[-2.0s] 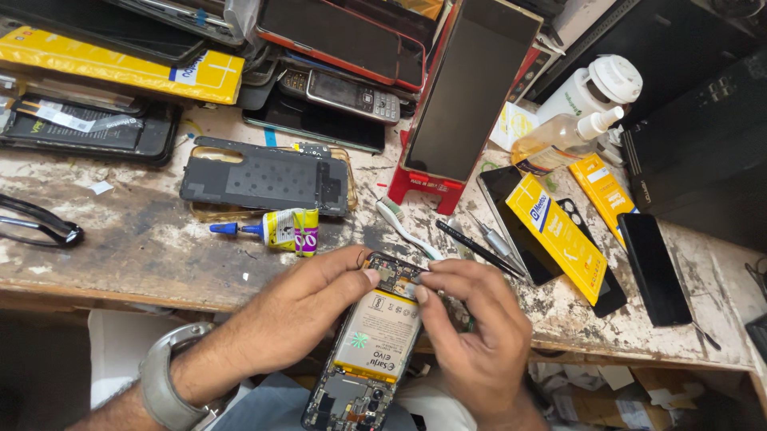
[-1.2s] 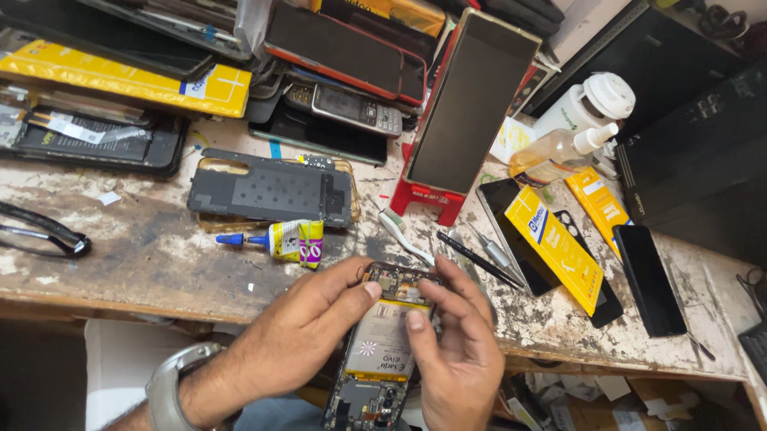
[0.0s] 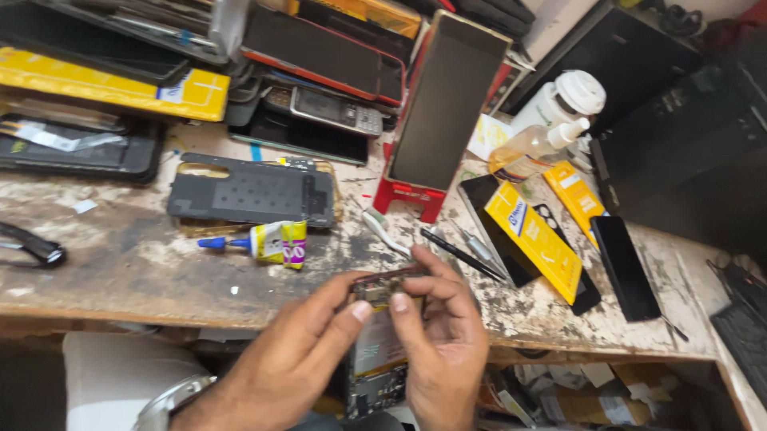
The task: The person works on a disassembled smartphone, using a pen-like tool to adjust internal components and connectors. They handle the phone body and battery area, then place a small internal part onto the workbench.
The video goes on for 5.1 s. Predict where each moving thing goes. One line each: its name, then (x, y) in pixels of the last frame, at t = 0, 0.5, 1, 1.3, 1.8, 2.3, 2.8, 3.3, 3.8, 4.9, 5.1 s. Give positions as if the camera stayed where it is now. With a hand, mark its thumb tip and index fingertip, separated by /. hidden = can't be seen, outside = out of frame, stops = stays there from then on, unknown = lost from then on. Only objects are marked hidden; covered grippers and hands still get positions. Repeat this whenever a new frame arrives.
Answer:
opened smartphone with exposed battery: (379, 345) (366, 354) (359, 364) (356, 370) (365, 376) (359, 383) (367, 383) (369, 387) (371, 389) (368, 402) (365, 404)
black tweezers: (464, 256) (462, 253) (462, 251) (469, 244) (576, 354) (482, 339) (472, 344) (466, 344) (470, 345) (443, 348) (438, 351)
left hand: (361, 309)/(382, 288) (339, 294)/(365, 291) (339, 294)/(363, 292) (348, 293)/(371, 300) (360, 318)/(379, 305) (361, 330)/(385, 298) (369, 335)/(392, 303) (372, 338)/(395, 310) (374, 339)/(399, 308) (378, 349)/(387, 340) (377, 350)/(389, 338)
right hand: (401, 301)/(410, 286) (477, 273)/(487, 262) (473, 266)/(481, 255) (484, 260)/(494, 255) (542, 314)/(536, 293) (448, 340)/(454, 317) (440, 347)/(453, 327) (444, 346)/(454, 330) (446, 347)/(455, 330) (393, 330)/(409, 323) (389, 337)/(403, 330)

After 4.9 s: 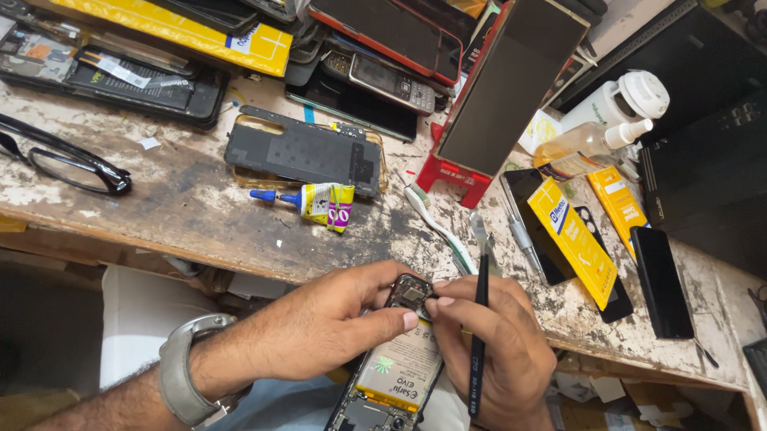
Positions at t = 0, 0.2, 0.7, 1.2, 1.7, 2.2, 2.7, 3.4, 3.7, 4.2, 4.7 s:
opened smartphone with exposed battery: (395, 371) (392, 372) (390, 371) (389, 369) (387, 376) (390, 378) (386, 376) (385, 379) (384, 382) (382, 378) (378, 377)
black tweezers: (479, 329) (472, 332) (458, 347) (453, 343) (480, 332) (471, 343) (463, 333) (471, 332) (465, 331) (455, 318) (483, 314)
left hand: (411, 322)/(418, 316) (409, 323)/(420, 314) (412, 320)/(427, 307) (409, 322)/(420, 306) (403, 327)/(417, 314) (407, 326)/(419, 312) (404, 326)/(413, 310) (402, 336)/(425, 309) (404, 336)/(420, 308) (401, 335)/(407, 320) (394, 333)/(417, 308)
right hand: (427, 307)/(449, 300) (422, 313)/(442, 306) (432, 341)/(431, 313) (426, 327)/(428, 310) (429, 310)/(451, 304) (429, 324)/(446, 321) (426, 313)/(447, 309) (426, 318)/(454, 308) (417, 323)/(447, 300) (409, 312)/(439, 290) (430, 303)/(442, 287)

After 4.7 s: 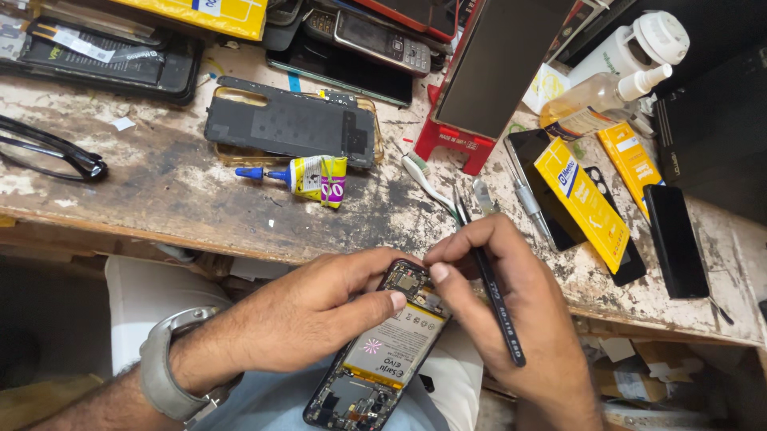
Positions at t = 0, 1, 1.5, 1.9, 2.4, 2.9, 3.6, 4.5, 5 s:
opened smartphone with exposed battery: (382, 351) (385, 341) (382, 332) (378, 327) (368, 322) (361, 326) (361, 333) (353, 329) (345, 195)
black tweezers: (489, 281) (483, 270) (471, 269) (498, 263) (515, 217) (500, 188) stops
left hand: (397, 305)/(420, 279) (398, 285)/(422, 270) (403, 283)/(406, 272) (387, 272)/(410, 256) (376, 266)/(405, 229) (383, 268)/(411, 219) (388, 274)/(413, 221) (373, 284)/(396, 220) (371, 287)/(369, 170)
right hand: (433, 273)/(445, 255) (427, 282)/(444, 254) (420, 274)/(443, 252) (452, 252)/(464, 235) (524, 213)/(518, 194) (435, 279)/(427, 242) (403, 284)/(405, 251) (404, 277)/(409, 256) (432, 251)/(424, 211)

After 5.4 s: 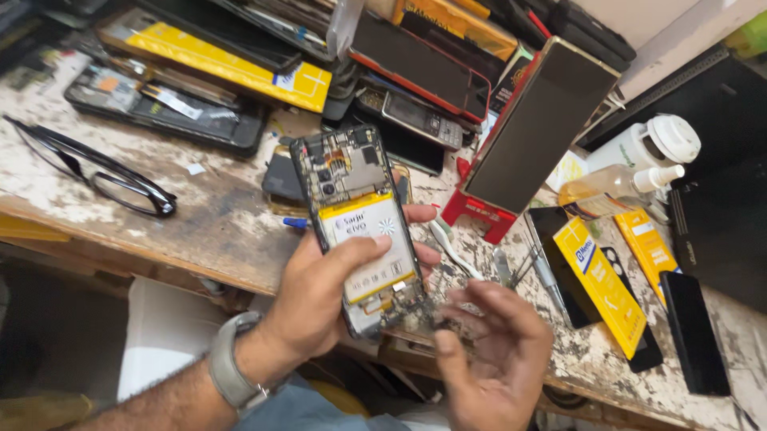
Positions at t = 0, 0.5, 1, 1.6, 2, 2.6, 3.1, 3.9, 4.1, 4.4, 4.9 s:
opened smartphone with exposed battery: (358, 230) (365, 226) (372, 229) (372, 229) (372, 230) (367, 228) (365, 235) (362, 244) (363, 252) (358, 253) (352, 248)
left hand: (377, 240)/(404, 192) (378, 233)/(409, 200) (382, 232)/(412, 205) (381, 232)/(412, 206) (382, 235)/(413, 211) (377, 232)/(408, 202) (377, 245)/(406, 203) (379, 265)/(411, 223) (381, 275)/(413, 231) (376, 279)/(406, 227) (368, 274)/(402, 225)
right hand: (438, 333)/(479, 290) (400, 316)/(409, 282) (401, 317)/(408, 288) (400, 320)/(400, 288) (395, 322)/(403, 291) (393, 317)/(408, 284) (422, 322)/(434, 303) (416, 315)/(427, 304) (415, 321)/(437, 300) (414, 315)/(435, 294) (407, 306)/(434, 288)

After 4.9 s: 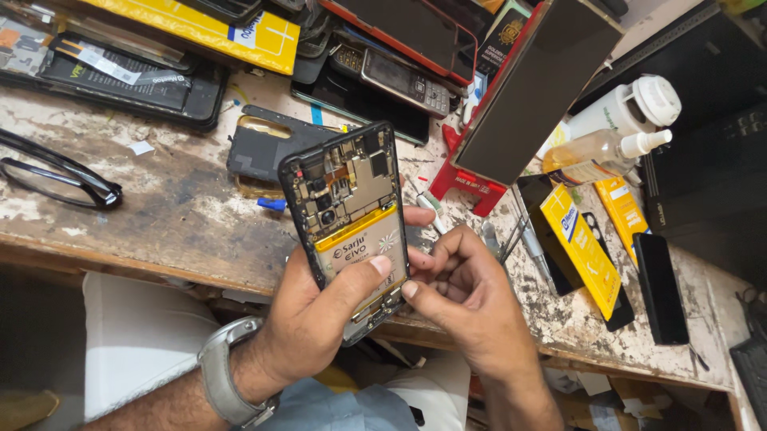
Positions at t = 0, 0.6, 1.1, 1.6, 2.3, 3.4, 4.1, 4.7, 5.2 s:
opened smartphone with exposed battery: (351, 233) (339, 221) (338, 220) (338, 216) (344, 217) stops
left hand: (375, 265)/(408, 209) (361, 238)/(390, 182) (357, 228)/(385, 176) (355, 224)/(381, 169) (358, 227)/(386, 169) (360, 229)/(388, 174) (363, 235)/(389, 174) (360, 224)/(389, 174) (367, 237)/(390, 177)
right hand: (409, 289)/(436, 269) (413, 284)/(431, 262) (432, 298)/(440, 282) (415, 303)/(422, 290) (426, 306)/(428, 288) (413, 305)/(424, 293) (435, 299)/(446, 284) (441, 293)/(446, 279) (425, 304)/(430, 288)

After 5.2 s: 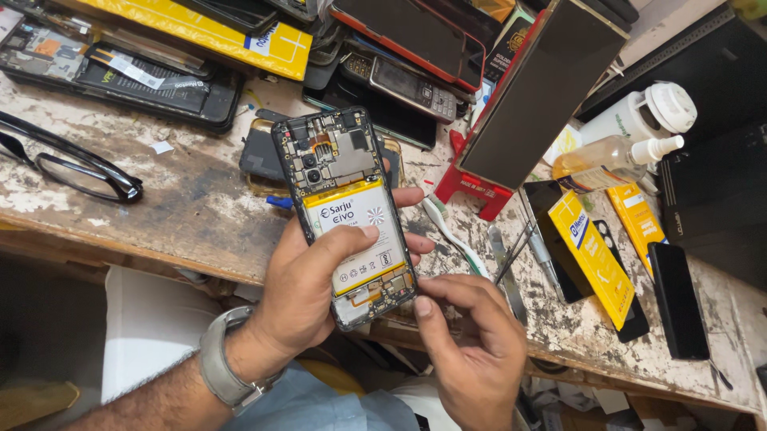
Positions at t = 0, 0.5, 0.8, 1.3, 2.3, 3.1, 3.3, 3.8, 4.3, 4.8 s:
left hand: (364, 231)/(389, 175) (369, 235)/(397, 186) (372, 229)/(402, 185) (375, 227)/(396, 181) (370, 237)/(395, 184) (372, 239)/(394, 185) (373, 239)/(395, 185) (371, 245)/(396, 193) (376, 253)/(406, 199) (372, 241)/(409, 198)
right hand: (423, 302)/(428, 286) (415, 296)/(418, 274) (412, 292)/(413, 267) (411, 292)/(413, 266) (428, 295)/(435, 281) (409, 303)/(412, 289) (413, 306)/(416, 290) (413, 290)/(421, 270) (421, 281)/(428, 271) (419, 276)/(439, 271)

